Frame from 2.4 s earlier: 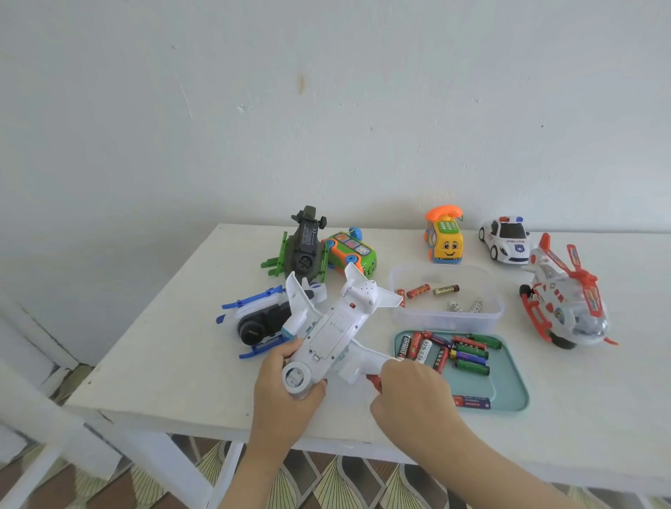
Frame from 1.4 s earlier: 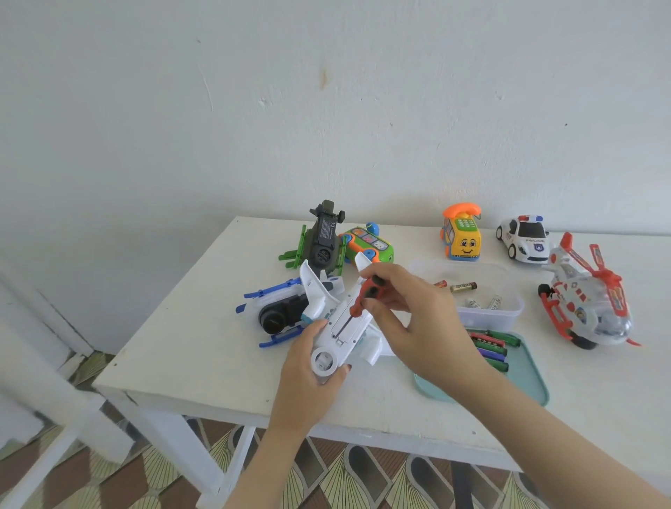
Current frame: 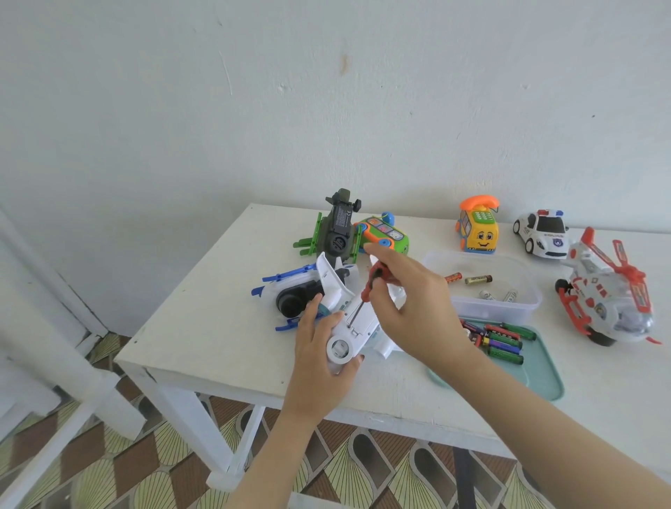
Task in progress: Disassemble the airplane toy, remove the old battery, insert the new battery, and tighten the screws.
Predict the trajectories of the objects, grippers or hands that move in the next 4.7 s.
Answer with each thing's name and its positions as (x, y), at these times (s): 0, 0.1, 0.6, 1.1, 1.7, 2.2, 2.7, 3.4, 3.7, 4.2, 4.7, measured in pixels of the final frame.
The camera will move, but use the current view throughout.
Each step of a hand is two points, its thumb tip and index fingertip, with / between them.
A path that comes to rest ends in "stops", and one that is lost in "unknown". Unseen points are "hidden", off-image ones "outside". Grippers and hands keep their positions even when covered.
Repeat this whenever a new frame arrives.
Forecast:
red-handled screwdriver: (366, 295) (365, 295) (369, 297) (366, 298) (365, 300) (369, 295) (378, 302) (380, 302) (379, 301) (401, 361) (391, 383)
right hand: (374, 275)/(362, 246) (369, 272)/(365, 247) (376, 266)/(372, 245) (369, 275)/(364, 250) (373, 283)/(359, 268) (369, 282)/(369, 264) (387, 276)/(383, 257) (384, 281)/(385, 254) (384, 294)/(377, 272) (410, 366)/(426, 371) (392, 390)/(417, 410)

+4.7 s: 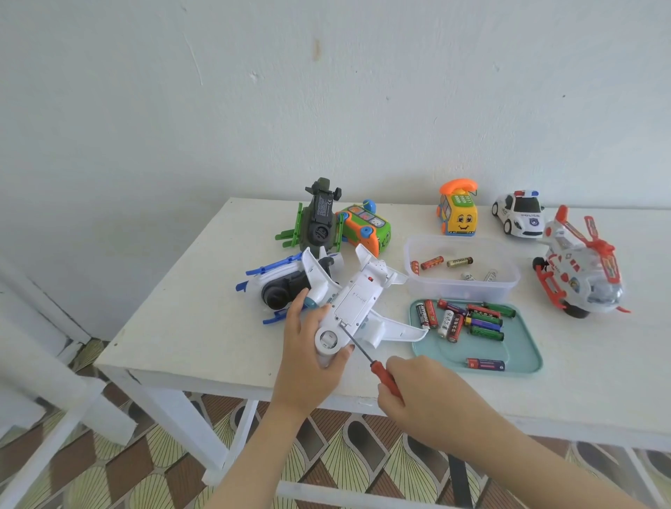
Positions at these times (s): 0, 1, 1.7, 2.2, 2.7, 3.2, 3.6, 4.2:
red-handled screwdriver: (376, 366) (380, 366) (384, 367) (388, 320) (389, 346) (398, 362) (376, 374) (360, 377)
right hand: (377, 373)/(402, 391) (380, 374)/(405, 393) (388, 377)/(419, 392) (397, 324)/(397, 320) (393, 345)/(407, 354) (390, 360)/(406, 370) (370, 374)/(381, 390) (355, 377)/(364, 397)

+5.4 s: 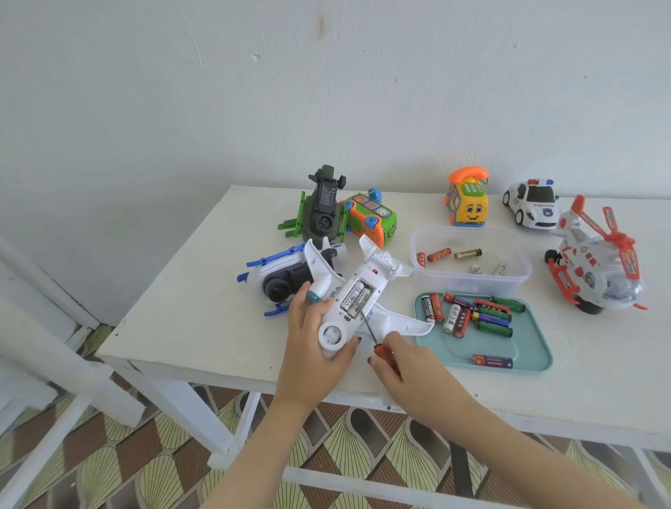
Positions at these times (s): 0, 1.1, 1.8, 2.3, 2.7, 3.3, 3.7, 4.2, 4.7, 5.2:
white toy airplane: (354, 301) (355, 301) (355, 301) (354, 299) (352, 283) (404, 227) (425, 208) (429, 207) (437, 208) (448, 214)
red-handled screwdriver: (380, 348) (403, 327) (433, 262) (439, 270) (455, 259) (495, 240) (512, 224) (497, 219) (498, 213) (499, 211)
white battery cover: hidden (393, 380) (401, 312) stops
white AA battery: (360, 301) (361, 302) (361, 301) (360, 299) (357, 284) (409, 228) (429, 209) (433, 208) (440, 210) (451, 215)
white AA battery: (351, 296) (352, 296) (353, 295) (351, 294) (348, 279) (400, 223) (421, 204) (426, 204) (434, 205) (446, 211)
left hand: (354, 338)/(333, 306) (356, 335)/(334, 304) (356, 339)/(336, 304) (353, 337)/(333, 291) (350, 325)/(321, 277) (405, 262)/(374, 222) (426, 241)/(401, 200) (431, 236)/(408, 200) (430, 239)/(420, 197) (442, 240)/(431, 204)
right hand: (368, 350)/(382, 357) (411, 347)/(408, 342) (426, 283)/(430, 278) (431, 290)/(436, 291) (442, 280)/(458, 286) (501, 233)/(499, 241) (513, 223)/(513, 230) (499, 221)/(496, 223) (501, 217)/(496, 217) (501, 217)/(499, 216)

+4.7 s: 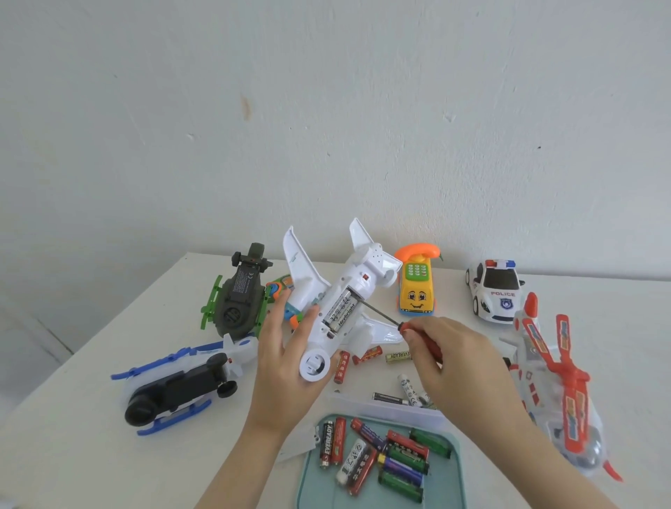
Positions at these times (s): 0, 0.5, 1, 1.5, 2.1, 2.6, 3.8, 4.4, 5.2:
white toy airplane: (340, 312) (351, 321) (353, 311) (341, 303) (336, 278) (344, 284) (340, 292) (341, 292) (348, 289)
red-handled screwdriver: (403, 329) (405, 325) (419, 325) (384, 351) (375, 346) (385, 345) (399, 325) (400, 317) (386, 332)
white AA battery: (344, 314) (357, 322) (359, 311) (347, 302) (341, 276) (351, 282) (345, 292) (346, 294) (353, 290)
white AA battery: (337, 309) (349, 317) (351, 306) (338, 299) (334, 273) (344, 280) hidden hidden hidden
left hand: (334, 349)/(313, 302) (344, 353)/(328, 309) (346, 347)/(328, 302) (341, 340)/(314, 293) (338, 314)/(311, 273) (342, 315)/(320, 276) (333, 321)/(317, 281) (328, 322)/(316, 282) (335, 319)/(322, 276)
right hand: (405, 334)/(400, 333) (407, 332)/(405, 331) (423, 332)/(417, 332) (385, 358)/(387, 362) (369, 348)/(374, 353) (381, 350)/(384, 358) (396, 329)/(396, 339) (398, 318)/(397, 328) (383, 328)/(388, 342)

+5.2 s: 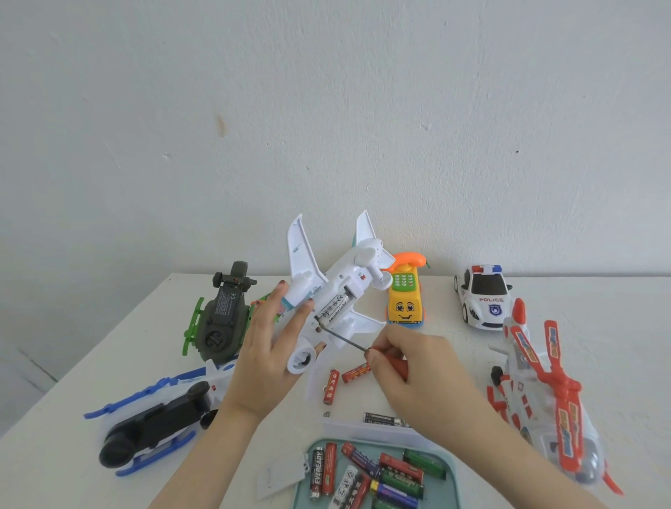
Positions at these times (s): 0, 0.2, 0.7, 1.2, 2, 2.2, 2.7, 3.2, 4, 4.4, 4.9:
white toy airplane: (331, 307) (328, 300) (329, 295) (329, 291) (352, 301) (346, 298) (348, 301) (330, 300) (332, 298) (344, 295) (336, 291)
red-handled screwdriver: (370, 353) (367, 350) (358, 352) (370, 364) (365, 364) (370, 365) (373, 353) (386, 325) (382, 334) (375, 342) (368, 340)
white AA battery: (335, 309) (332, 301) (334, 295) (332, 294) (357, 335) (353, 333) (375, 369) (399, 408) stops
white AA battery: hidden hidden hidden hidden hidden hidden hidden (325, 302) (328, 300) (340, 296) (333, 291)
left hand: (320, 340)/(302, 296) (320, 334)/(299, 291) (325, 331)/(298, 291) (324, 325)/(299, 288) (318, 346)/(334, 319) (310, 350)/(323, 315) (312, 353)/(324, 323) (327, 337)/(300, 293) (329, 340)/(305, 295) (340, 336)/(314, 291) (336, 331)/(305, 287)
right hand: (367, 349)/(373, 364) (365, 344)/(370, 358) (353, 348)/(358, 356) (362, 366)/(362, 367) (366, 357)/(364, 375) (374, 360)/(370, 378) (375, 350)/(373, 369) (389, 328)/(381, 337) (388, 333)/(377, 337) (377, 339)/(370, 347) (372, 340)/(364, 351)

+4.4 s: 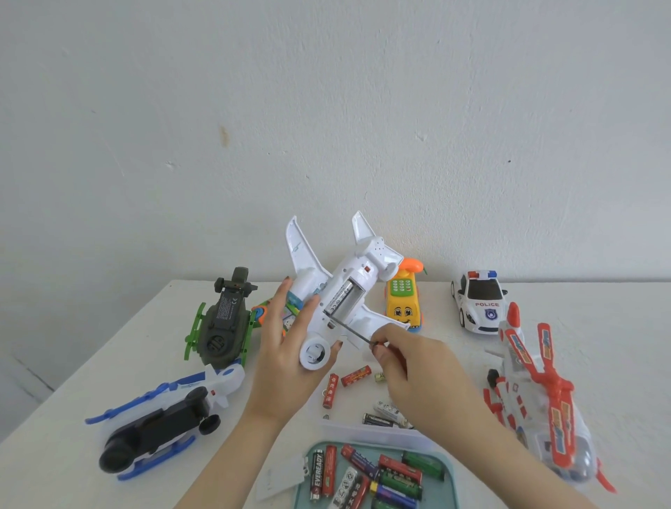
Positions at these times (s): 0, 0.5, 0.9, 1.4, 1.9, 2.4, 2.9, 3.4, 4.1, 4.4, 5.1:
white toy airplane: (343, 299) (335, 295) (330, 289) (328, 289) (326, 293) (311, 288) (310, 302) (323, 312) (329, 308) (334, 306) (321, 300)
red-handled screwdriver: (373, 344) (367, 342) (355, 348) (357, 343) (349, 344) (364, 341) (378, 321) (377, 317) (376, 339) (366, 342) (355, 342)
white AA battery: (340, 297) (334, 291) (327, 286) (324, 287) (320, 290) (304, 289) (304, 303) (316, 314) (344, 403) stops
left hand: (339, 339)/(314, 295) (336, 334)/(305, 291) (333, 328)/(302, 287) (335, 326)/(304, 288) (327, 331)/(296, 290) (324, 328)/(290, 291) (312, 342)/(284, 300) (315, 348)/(296, 305) (324, 345)/(304, 301) (329, 344)/(307, 301) (319, 337)/(292, 294)
right hand: (376, 342)/(369, 349) (370, 342)/(363, 352) (351, 345)/(350, 351) (354, 345)/(350, 354) (348, 342)/(346, 350) (358, 339)/(359, 349) (381, 319)/(376, 330) (380, 317)/(375, 331) (378, 330)/(376, 343) (368, 335)/(363, 352) (352, 340)/(353, 353)

